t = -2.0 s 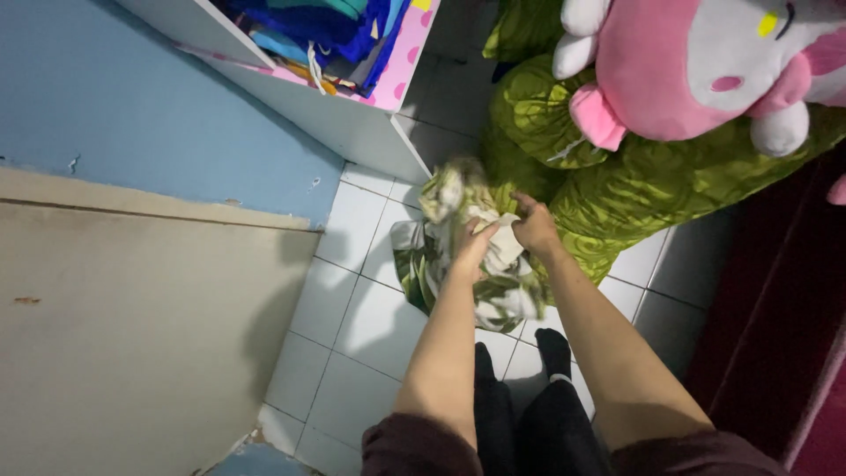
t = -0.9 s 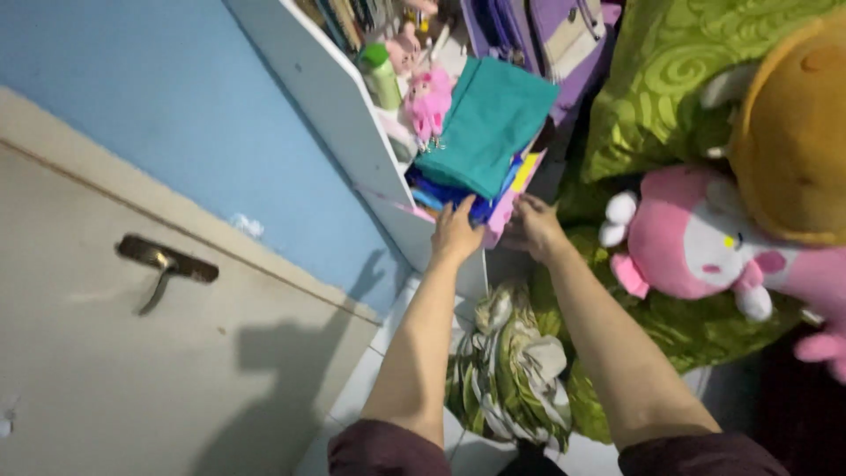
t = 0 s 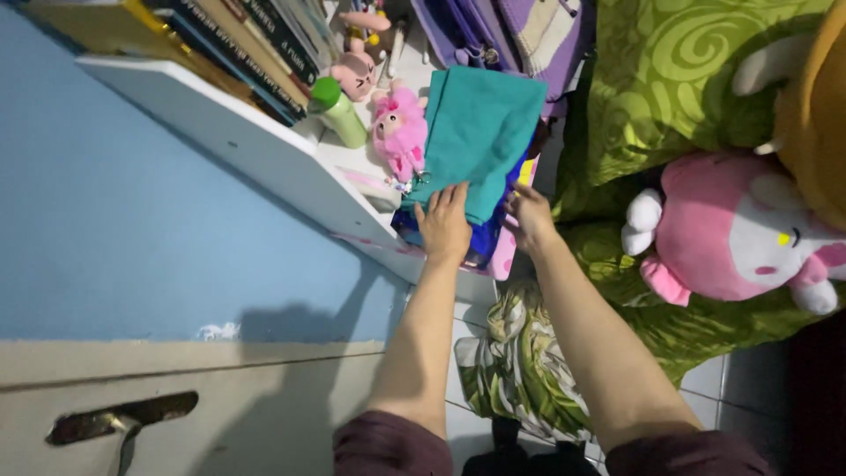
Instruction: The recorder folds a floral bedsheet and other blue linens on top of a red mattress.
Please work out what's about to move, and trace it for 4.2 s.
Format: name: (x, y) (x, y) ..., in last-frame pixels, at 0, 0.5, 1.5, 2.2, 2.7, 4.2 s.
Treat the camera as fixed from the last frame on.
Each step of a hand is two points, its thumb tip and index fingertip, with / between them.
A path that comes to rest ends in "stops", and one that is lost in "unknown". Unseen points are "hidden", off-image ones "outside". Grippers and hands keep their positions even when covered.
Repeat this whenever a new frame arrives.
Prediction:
folded teal cloth: (478, 143) (478, 143) (482, 145) (490, 149) (481, 161) (462, 157)
blue and cream geometric-patterned bedsheet: (410, 230) (410, 230) (410, 230) (454, 251) (532, 206) (533, 194)
left hand: (460, 221)/(463, 183) (481, 250)/(464, 197) (465, 203)/(464, 218) (477, 211)/(481, 206) (473, 222)/(472, 215) (450, 222)/(456, 217)
right hand: (509, 190)/(496, 178) (499, 178)/(478, 189) (487, 239)/(490, 235) (516, 242)/(520, 238) (524, 224)/(530, 227) (530, 222)/(532, 207)

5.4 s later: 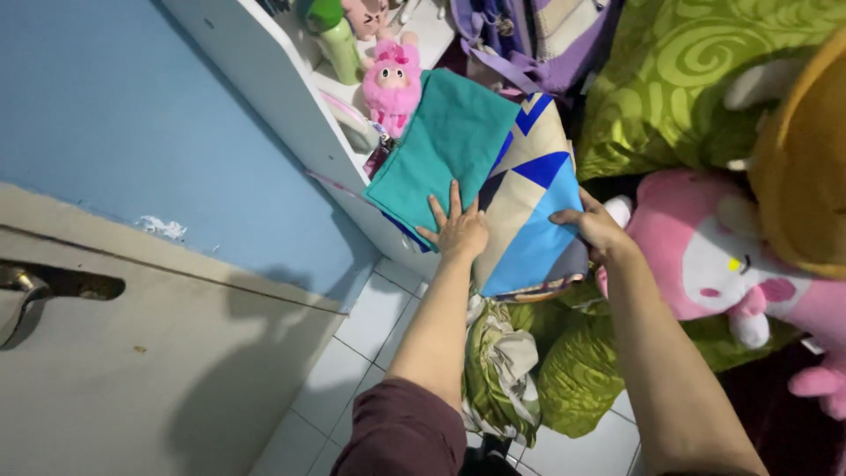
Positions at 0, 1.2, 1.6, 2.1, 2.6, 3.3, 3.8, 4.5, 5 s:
folded teal cloth: (443, 156) (453, 170) (453, 170) (453, 170) (453, 170) hidden hidden hidden hidden
blue and cream geometric-patterned bedsheet: (531, 205) (555, 254) (545, 299) (705, 423) outside outside outside outside outside
left hand: (480, 214)/(477, 194) (540, 250)/(519, 224) (551, 273)/(517, 260) (689, 392)/(678, 370) outside outside outside outside outside
right hand: (552, 219)/(559, 184) (564, 274)/(580, 242) (556, 363)/(567, 304) (706, 424)/(759, 437) outside outside outside outside outside

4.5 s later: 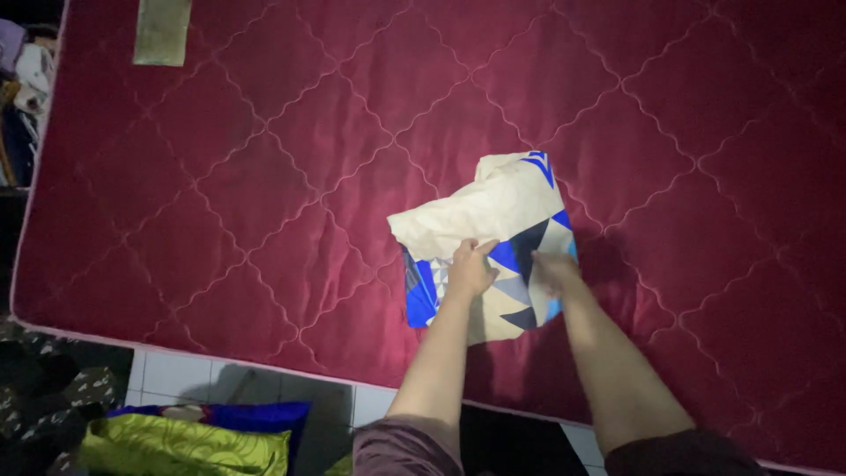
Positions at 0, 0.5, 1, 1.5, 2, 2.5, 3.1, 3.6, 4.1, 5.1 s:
blue and cream geometric-patterned bedsheet: (486, 245) (486, 233) (577, 153) (523, 216) (447, 134) (323, 77) (216, 46) outside (364, 87) (420, 112)
left hand: (498, 274)/(497, 240) (517, 333)/(515, 263) (447, 34)/(456, 19) (386, 56)/(396, 47) (184, 3)/(209, 28) outside outside (147, 28)/(89, 35) (411, 181)/(399, 186) (290, 173)/(247, 192)
right hand: (532, 252)/(536, 263) (538, 255)/(537, 254) (553, 29)/outside (520, 68)/(514, 73) outside outside (434, 84)/(431, 78) outside (448, 187)/(457, 192) (653, 25)/outside

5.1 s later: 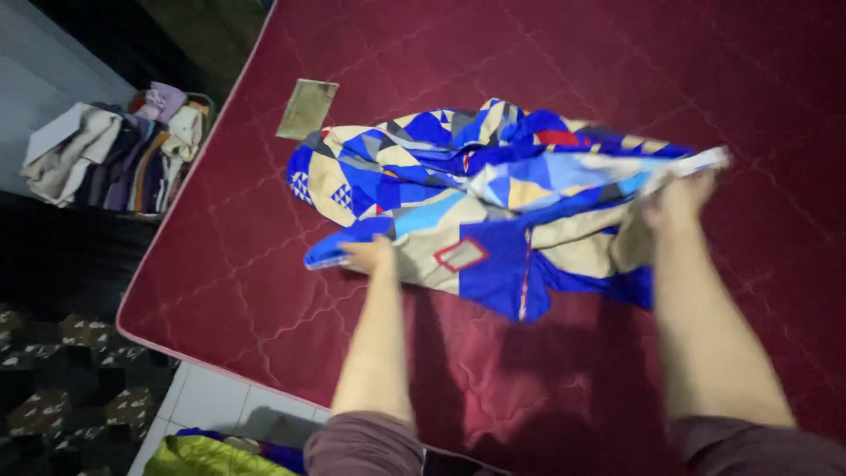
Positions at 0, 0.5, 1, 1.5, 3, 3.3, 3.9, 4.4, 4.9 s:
blue and cream geometric-patterned bedsheet: (496, 205) (488, 209) (491, 207) (534, 114) (471, 179) (447, 173) (426, 150) (426, 143) (441, 165)
left hand: (373, 232)/(335, 241) (504, 248)/(475, 222) (513, 247)/(496, 228) (542, 156)/(483, 121) (396, 167)/(355, 172) (461, 237)/(446, 221) (365, 155)/(373, 160) (364, 133)/(382, 136) (348, 140)/(363, 147)
right hand: (674, 166)/(711, 153) (574, 237)/(584, 223) (536, 225)/(527, 230) (634, 14)/(620, 3) (560, 202)/(563, 190) (499, 238)/(506, 246) (432, 148)/(433, 128) (414, 172)/(413, 142) (490, 116)/(490, 115)

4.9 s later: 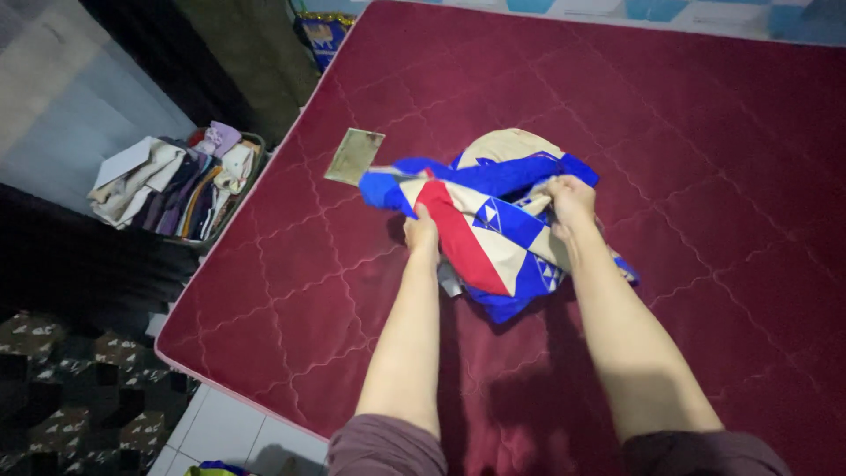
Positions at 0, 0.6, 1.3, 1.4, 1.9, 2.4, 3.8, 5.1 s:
blue and cream geometric-patterned bedsheet: (496, 222) (536, 211) (548, 201) (551, 197) (531, 219) (544, 234) (476, 272) (492, 298)
left hand: (414, 195)/(422, 201) (482, 245)/(494, 232) (533, 168)/(532, 158) (525, 153)/(528, 144) (489, 151)/(496, 145) (572, 224)/(541, 185) (504, 226)/(470, 186) (443, 293)/(439, 287)
right hand: (544, 183)/(545, 183) (649, 92)/(665, 88) (610, 211)/(607, 193) (595, 223)/(597, 212) (601, 198)/(655, 168) (596, 84)/(587, 98) (499, 213)/(491, 207) (576, 206)/(585, 214)

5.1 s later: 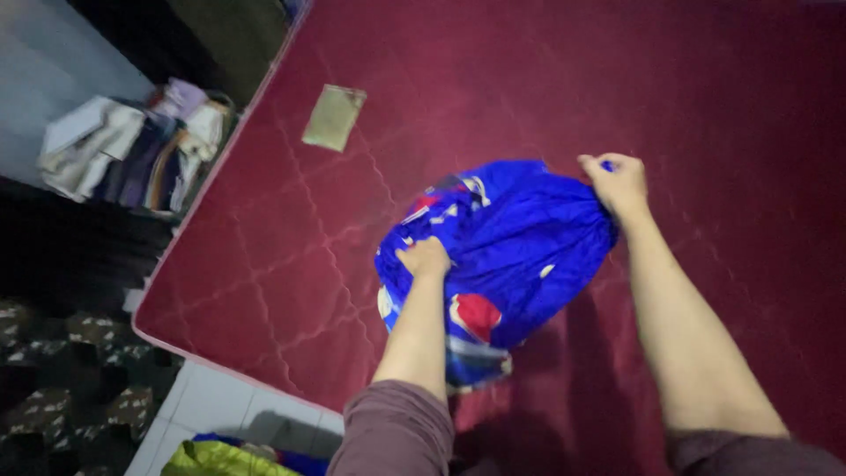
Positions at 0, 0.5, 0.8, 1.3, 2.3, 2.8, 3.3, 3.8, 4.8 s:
blue and cream geometric-patterned bedsheet: (492, 258) (509, 267) (515, 259) (566, 179) (577, 194) (599, 181) (606, 190) (588, 177) (586, 196)
left hand: (440, 255)/(435, 248) (482, 254)/(479, 243) (474, 194)/(456, 193) (434, 166)/(422, 151) (504, 180)/(506, 174) (558, 165)/(564, 112) (558, 138)/(560, 129) (494, 143)/(482, 101) (549, 224)/(568, 202)
right hand: (579, 160)/(587, 169) (508, 277)/(519, 235) (604, 200)/(600, 190) (754, 163)/(754, 163) (635, 159)/(636, 148) (672, 111)/(678, 106) (624, 147)/(629, 135) (679, 119)/(671, 105) (588, 237)/(598, 201)

